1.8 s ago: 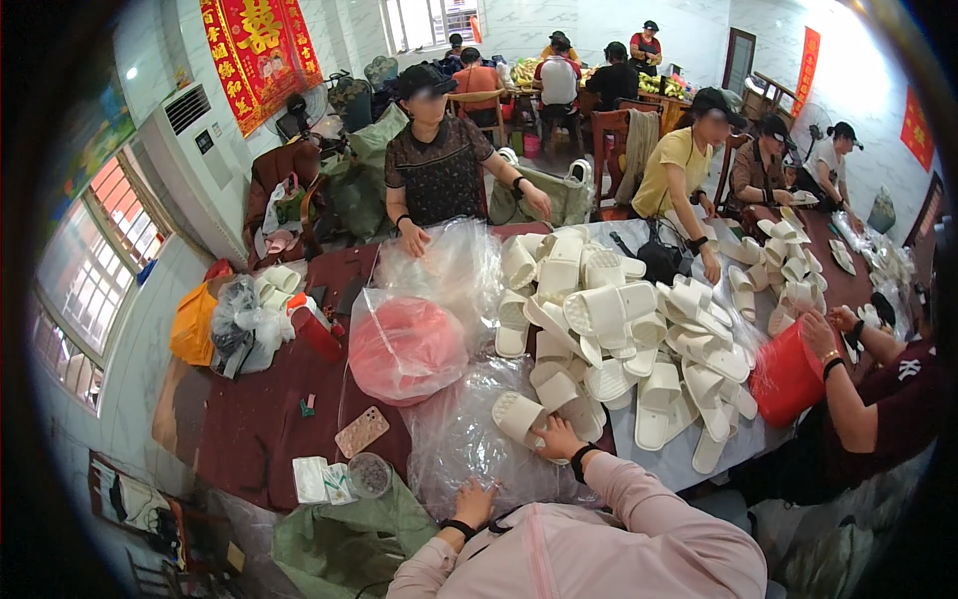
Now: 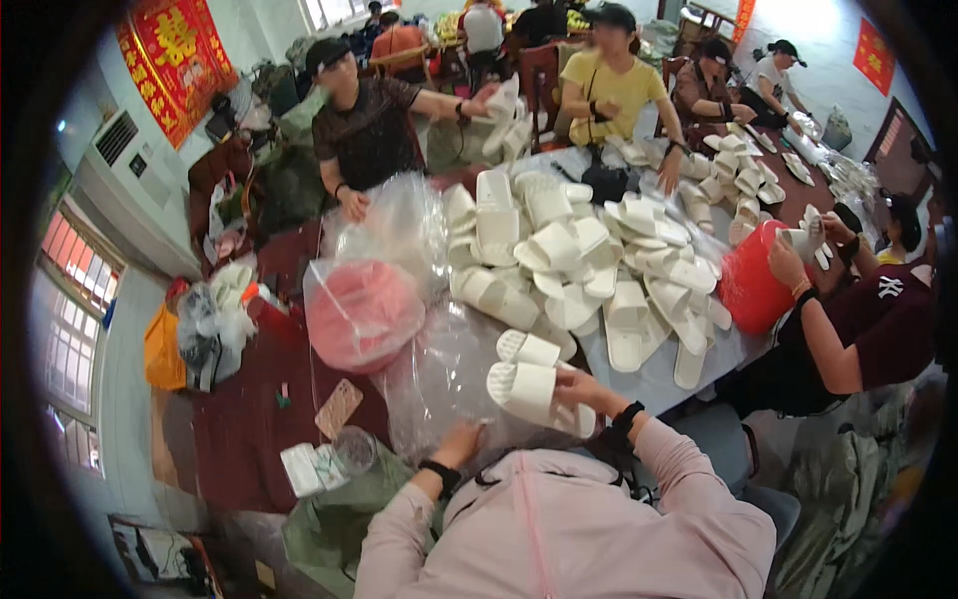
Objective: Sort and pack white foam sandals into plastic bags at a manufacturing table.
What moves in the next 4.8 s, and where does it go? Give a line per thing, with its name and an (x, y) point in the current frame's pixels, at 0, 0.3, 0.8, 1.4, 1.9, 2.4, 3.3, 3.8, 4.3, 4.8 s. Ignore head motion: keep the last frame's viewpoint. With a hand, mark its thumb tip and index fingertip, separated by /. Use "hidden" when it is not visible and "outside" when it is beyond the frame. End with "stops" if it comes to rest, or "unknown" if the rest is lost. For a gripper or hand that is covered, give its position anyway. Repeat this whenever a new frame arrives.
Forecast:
pair of white foam sandals: (536, 383) (573, 412) (535, 447) (500, 437) (491, 430) (524, 397) (532, 377) (534, 350) (516, 350) (507, 335)
clear plastic bag: (446, 382) (446, 382) (446, 382) (462, 377) (463, 376) (452, 367) (497, 353) (506, 336) (485, 314) (490, 298)
left hand: (481, 441)/(485, 427) (489, 423)/(487, 395) (499, 403)/(497, 387) (409, 425)/(393, 404) (416, 399)/(417, 384) (445, 391)/(443, 376) (498, 379)/(497, 349) (521, 390)/(540, 365) (518, 393)/(543, 373) (498, 386)/(471, 343)
right hand: (552, 394)/(542, 381) (590, 411)/(578, 408) (554, 435)/(541, 439) (507, 429)/(493, 431) (503, 425)/(487, 421) (522, 414)/(509, 397) (525, 422)/(520, 405) (521, 407)/(519, 382) (512, 411)/(508, 392) (506, 395)/(505, 375)

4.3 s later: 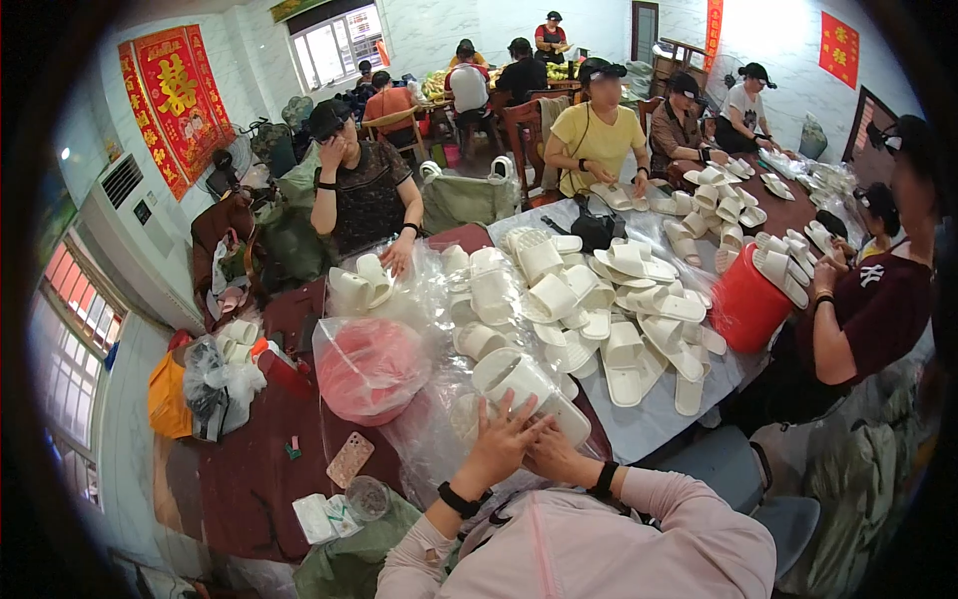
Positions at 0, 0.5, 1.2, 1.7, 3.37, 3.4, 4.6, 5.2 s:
pair of white foam sandals: (521, 397) (512, 383) (505, 390) (512, 393) (509, 458) (503, 453) (390, 594) hidden
clear plastic bag: (494, 359) (495, 344) (486, 356) (497, 370) (545, 465) (541, 465) (376, 587) hidden
green woven sack: (350, 557) (350, 557) (350, 557) (350, 557) (350, 557) (350, 557) (387, 583) outside
left hand: (526, 436)/(549, 415) (507, 430)/(479, 391) (479, 414)/(469, 399) (512, 451)/(498, 420) (547, 482)/(559, 480) (565, 486)/(574, 482) outside outside
right hand: (522, 455)/(516, 438) (515, 440)/(513, 421) (510, 428)/(506, 408) (506, 420)/(506, 403) (579, 466)/(572, 401) (583, 472)/(568, 408) (418, 563)/(393, 538) (520, 563)/(504, 558)

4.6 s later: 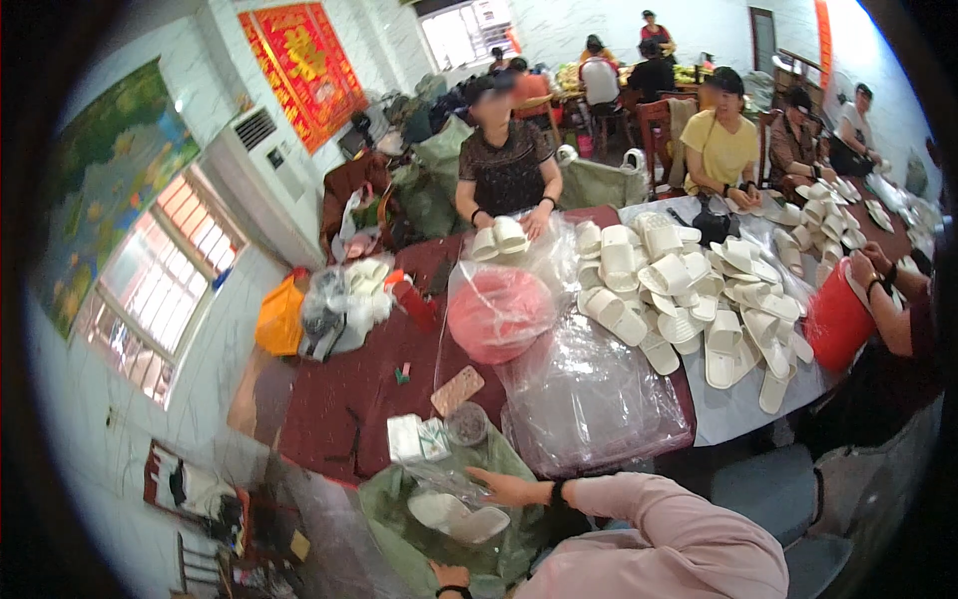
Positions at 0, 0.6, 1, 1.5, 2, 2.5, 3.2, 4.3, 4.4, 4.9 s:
pair of white foam sandals: (611, 314) (611, 314) (611, 314) (611, 314) (611, 314) (611, 314) (611, 314) (624, 313) (635, 301) (623, 333)
green woven sack: (449, 517) (442, 475) stops
left hand: (473, 566)/(469, 570) (539, 541)/(553, 530) (720, 548)/(747, 530) unknown
right hand: (496, 493)/(482, 464) (593, 506)/(581, 499) (669, 481)/(651, 469) (665, 477)/(643, 464) (622, 425)/(605, 412) (599, 399)/(587, 386) (642, 393)/(642, 384) (650, 331)/(644, 329) (662, 323)/(656, 321) (672, 345)/(659, 341)

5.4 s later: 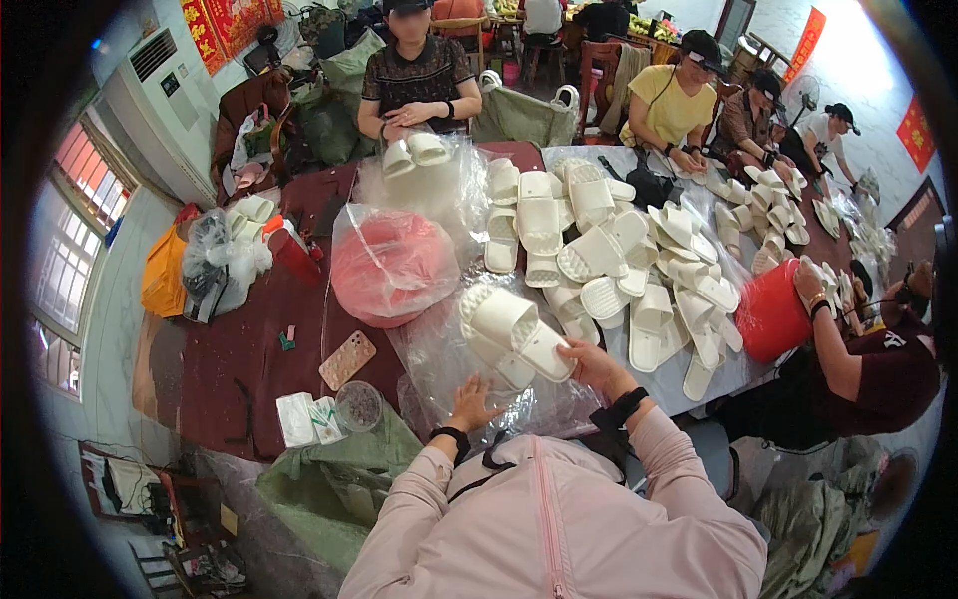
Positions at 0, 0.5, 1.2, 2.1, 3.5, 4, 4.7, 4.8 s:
pair of white foam sandals: (512, 334) (508, 332) (502, 339) (509, 338) (503, 334) (514, 345) (544, 422) (549, 421)
clear plastic bag: (486, 374) (486, 374) (486, 374) (486, 374) (486, 374) (486, 374) (490, 350) (491, 351)
right hand: (560, 347)/(548, 345) (555, 334)/(547, 340) (528, 362)/(543, 343) (557, 347)/(541, 352) (499, 358)/(496, 337) (532, 361)/(522, 343) (569, 422)/(550, 414) (574, 422)/(556, 415)

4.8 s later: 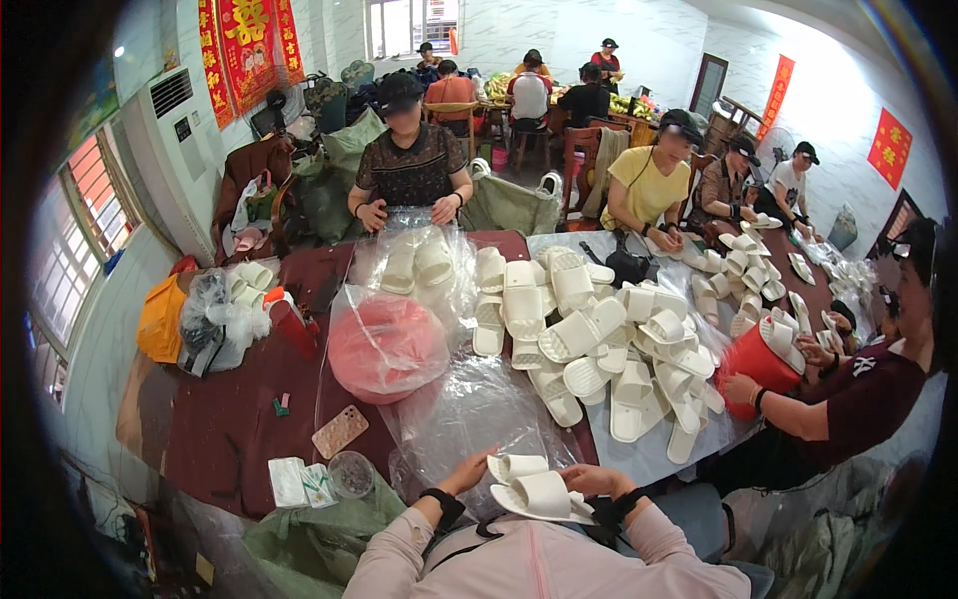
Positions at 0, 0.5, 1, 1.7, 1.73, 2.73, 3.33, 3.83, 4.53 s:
pair of white foam sandals: (536, 490) (553, 470) (561, 459) (541, 530) (537, 537) (423, 598) (352, 581) (351, 586) hidden
clear plastic bag: (479, 427) (471, 427) (499, 444) (560, 514) (550, 520) outside outside outside hidden
green woven sack: (317, 547) (317, 547) (317, 547) (317, 547) (317, 547) (332, 562) (345, 573) (336, 571) (343, 567)
left hand: (490, 463)/(500, 447) (516, 453)/(519, 438) (561, 460)/(570, 433) (614, 505)/(622, 492) (600, 505)/(606, 496) (388, 575)/(366, 564) outside outside outside
right hand: (561, 490)/(542, 484) (555, 482)/(546, 468) (559, 485)/(557, 470) (583, 512)/(562, 488) (574, 517)/(554, 496) (427, 556)/(425, 562) (351, 542)/(349, 545) (374, 568)/(364, 557) (458, 566)/(453, 552)

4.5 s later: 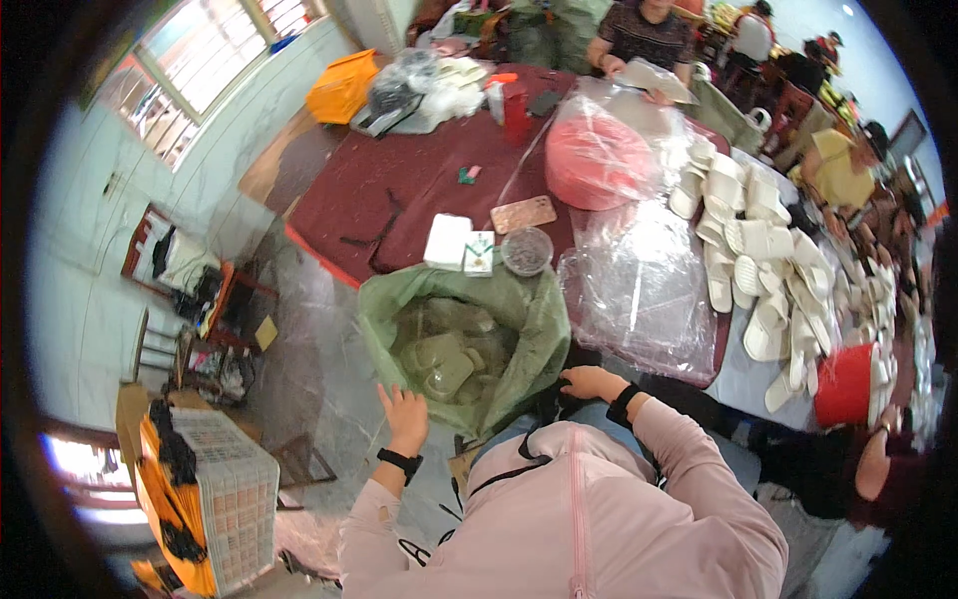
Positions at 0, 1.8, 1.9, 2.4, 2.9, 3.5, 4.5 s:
pair of white foam sandals: hidden hidden hidden hidden (734, 240) (703, 285) (656, 295)
left hand: (419, 408)/(420, 399) (607, 326)/(603, 313) (608, 325)/(605, 314) (618, 327)/(614, 320) (601, 339)/(598, 324) (589, 344)/(596, 322) (599, 332)/(608, 320)
right hand: (563, 391)/(562, 377) (719, 275)/(739, 251) (728, 270)/(747, 253) (764, 262)/(765, 252) (779, 251)/(776, 245) (744, 274)/(735, 269) (691, 296)/(687, 295)

